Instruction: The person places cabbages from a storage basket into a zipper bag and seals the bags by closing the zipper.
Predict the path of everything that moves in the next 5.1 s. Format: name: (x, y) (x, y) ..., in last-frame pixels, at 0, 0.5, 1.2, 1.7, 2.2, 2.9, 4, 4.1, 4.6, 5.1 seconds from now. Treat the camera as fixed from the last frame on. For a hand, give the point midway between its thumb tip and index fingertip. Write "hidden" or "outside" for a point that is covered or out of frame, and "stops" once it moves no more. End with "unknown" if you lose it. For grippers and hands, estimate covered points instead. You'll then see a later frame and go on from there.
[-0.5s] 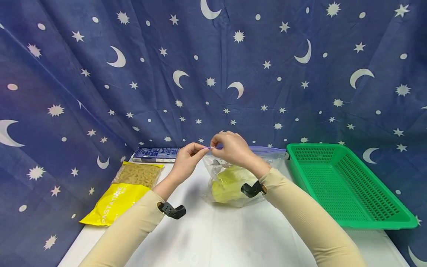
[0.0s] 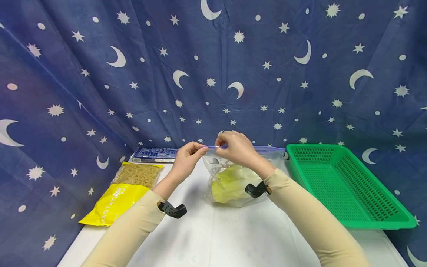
right hand: (218, 149) (222, 149) (228, 148) (236, 148) (244, 149) (254, 149) (271, 150) (272, 150) (273, 151) (269, 150)

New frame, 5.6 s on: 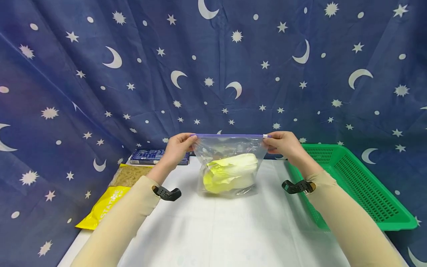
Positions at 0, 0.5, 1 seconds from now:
clear zipper bag with cabbage: (230, 165) (226, 154) hidden

